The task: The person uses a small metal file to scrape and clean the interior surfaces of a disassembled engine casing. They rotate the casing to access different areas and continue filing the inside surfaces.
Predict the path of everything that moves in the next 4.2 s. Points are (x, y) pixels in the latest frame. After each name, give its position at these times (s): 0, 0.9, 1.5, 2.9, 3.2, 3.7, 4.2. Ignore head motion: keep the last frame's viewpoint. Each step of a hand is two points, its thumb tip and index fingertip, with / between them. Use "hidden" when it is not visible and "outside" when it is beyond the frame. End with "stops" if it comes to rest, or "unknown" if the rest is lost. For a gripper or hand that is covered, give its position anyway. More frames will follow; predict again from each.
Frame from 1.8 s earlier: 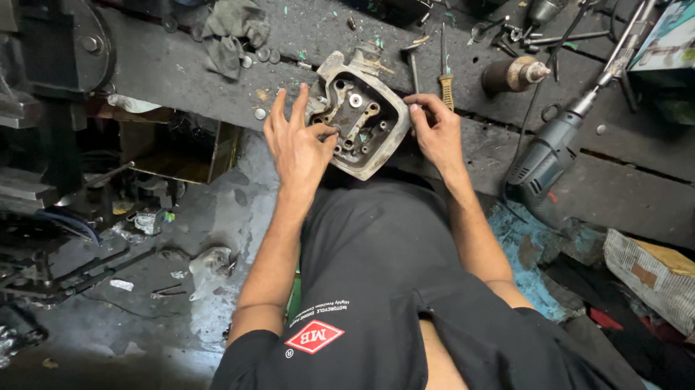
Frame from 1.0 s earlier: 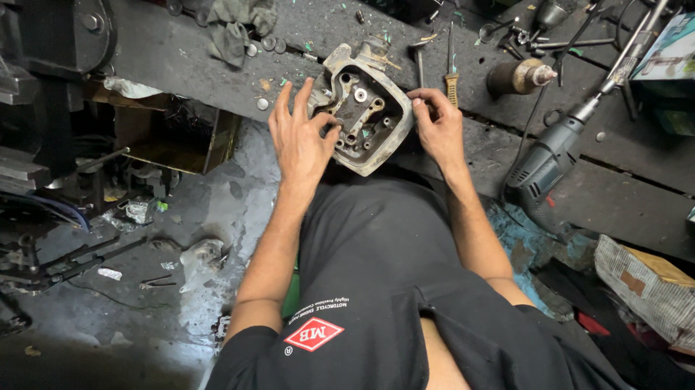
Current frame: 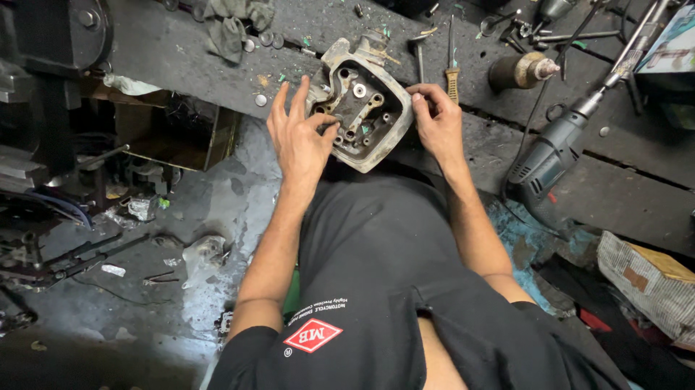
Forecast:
left hand: (335, 131)/(333, 122) (337, 128)/(330, 118) (335, 129)/(325, 118) (336, 129)/(332, 119) (336, 129)/(329, 120) (336, 130)/(331, 120) (317, 123)/(312, 104)
right hand: (415, 95)/(410, 90) (413, 96)/(408, 91) (411, 97)/(408, 91) (411, 96)/(408, 90) (413, 98)/(409, 91) (411, 97)/(407, 91) (444, 93)/(455, 76)

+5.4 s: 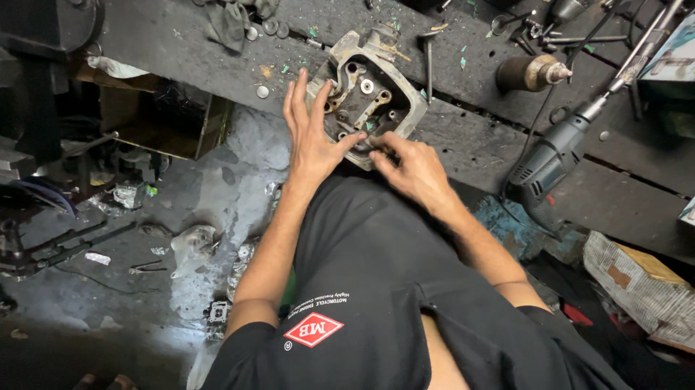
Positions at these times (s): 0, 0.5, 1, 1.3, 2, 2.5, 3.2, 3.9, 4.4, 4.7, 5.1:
small metal file with yellow handle: (372, 145) (373, 146) (373, 145) (373, 145) (373, 146) (372, 147) (370, 150) (405, 124) (440, 98) (420, 109) (425, 104)
left hand: (366, 137)/(327, 82) (372, 143)/(329, 83) (372, 144)/(330, 83) (372, 144)/(331, 84) (369, 141)/(332, 86) (369, 143)/(332, 86) (368, 144)/(331, 85) (360, 131)/(336, 90) (351, 126)/(336, 111) stops
right hand: (372, 156)/(375, 143) (372, 156)/(377, 142) (372, 157)/(379, 144) (372, 157)/(379, 144) (370, 155)/(378, 146) (371, 157)/(376, 149) (367, 160)/(374, 149) (400, 133)/(408, 119) (434, 106)/(445, 94) (412, 117)/(422, 103) (420, 111)/(429, 98)

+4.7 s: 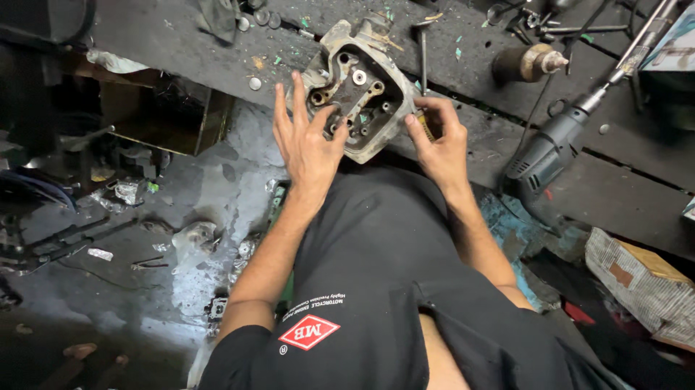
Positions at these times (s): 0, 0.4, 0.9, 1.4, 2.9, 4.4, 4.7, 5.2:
right hand: (409, 117)/(418, 103) (417, 111)/(425, 98) (418, 107)/(423, 94) (414, 109)/(420, 96) (410, 109)/(416, 96) (405, 110)/(413, 96) (412, 112)/(420, 98) (423, 117)/(430, 104)

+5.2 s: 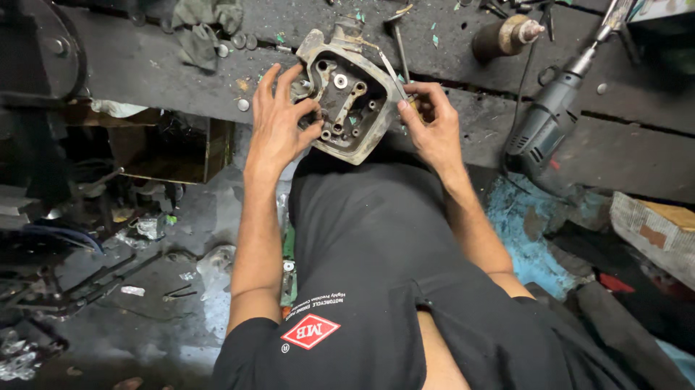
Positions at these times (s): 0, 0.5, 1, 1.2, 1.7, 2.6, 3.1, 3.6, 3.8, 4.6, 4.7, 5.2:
small metal file with yellow handle: (404, 94) (414, 94) (429, 81) (441, 76) (460, 75) (492, 27) (500, 32) (479, 33) (478, 29) (479, 90) (488, 87) (504, 85)
left hand: (318, 130)/(315, 114) (319, 131)/(317, 113) (321, 130)/(319, 117) (321, 131)/(318, 117) (320, 133)/(319, 118) (319, 130)/(317, 118) (317, 124)/(313, 115) (312, 121)/(308, 110) (309, 115)/(304, 102) (408, 45)/(403, 35) (425, 28)/(420, 18) outside
right hand: (401, 104)/(406, 90) (404, 106)/(411, 94) (418, 93)/(423, 84) (428, 88)/(436, 73) (441, 92)/(449, 71) (475, 40)/(497, 26) (491, 58)/(531, 57) (465, 49)/(496, 44) (469, 49)/(500, 43) (462, 116)/(463, 118) (463, 118)/(464, 116) (468, 125)/(469, 121)

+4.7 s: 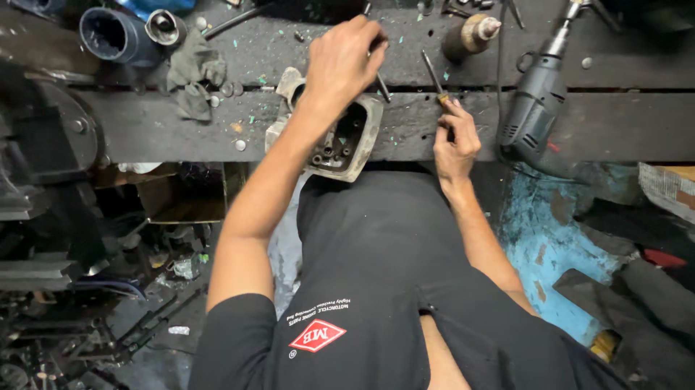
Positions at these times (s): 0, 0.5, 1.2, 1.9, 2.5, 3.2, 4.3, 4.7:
grey metal engine casing: (329, 130) (329, 130) (329, 130) (329, 130) (322, 121) (302, 126) (320, 125) (319, 121)
small metal file with yellow handle: (441, 94) (452, 91) (435, 95) (402, 110) stops
left hand: (382, 49)/(376, 41) (387, 4)/(389, 3) (267, 68)/(262, 56) (363, 157)/(349, 140) (377, 148)/(364, 113) (258, 142)/(234, 115) (335, 158)/(274, 147) (367, 182)/(309, 163)
right hand: (445, 121)/(445, 119) (451, 127)/(450, 123) (436, 120)/(433, 115) (397, 86)/(395, 84) (436, 104)/(437, 103) (413, 92)/(410, 91) (357, 94)/(360, 81) (333, 64)/(325, 57)

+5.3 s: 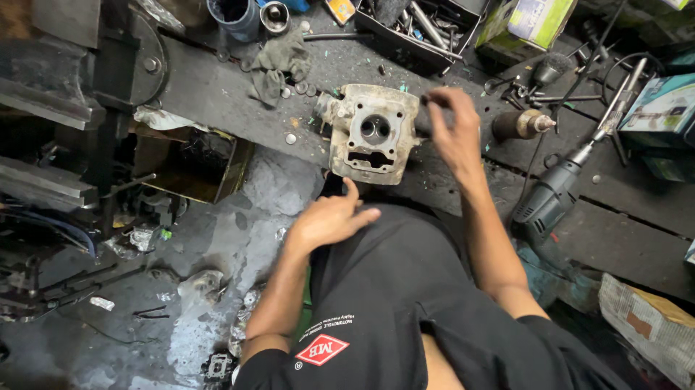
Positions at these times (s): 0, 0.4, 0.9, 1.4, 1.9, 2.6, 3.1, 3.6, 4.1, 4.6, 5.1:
grey metal engine casing: (372, 134) (373, 134) (369, 142) (369, 150) (376, 147) (379, 147) (379, 146) (379, 145) stops
small metal file with yellow handle: (481, 160) (478, 160) (492, 186) (460, 167) (396, 158) (397, 143) (398, 159) (399, 155) (397, 134) (386, 117) (380, 117)
left hand: (375, 214)/(345, 181) (365, 105)/(364, 81) (389, 104)/(396, 85) (326, 132)/(321, 124) (334, 131)/(328, 120) (338, 132)/(334, 122) stops
right hand: (433, 106)/(434, 95) (468, 170)/(487, 154) (481, 188)/(488, 175) (449, 172)/(447, 164) (396, 167)/(391, 156) (405, 157)/(404, 147) (405, 153)/(404, 144) (407, 142)/(407, 135) (411, 140)/(405, 131) (404, 118)/(396, 113) (399, 117)/(392, 111)

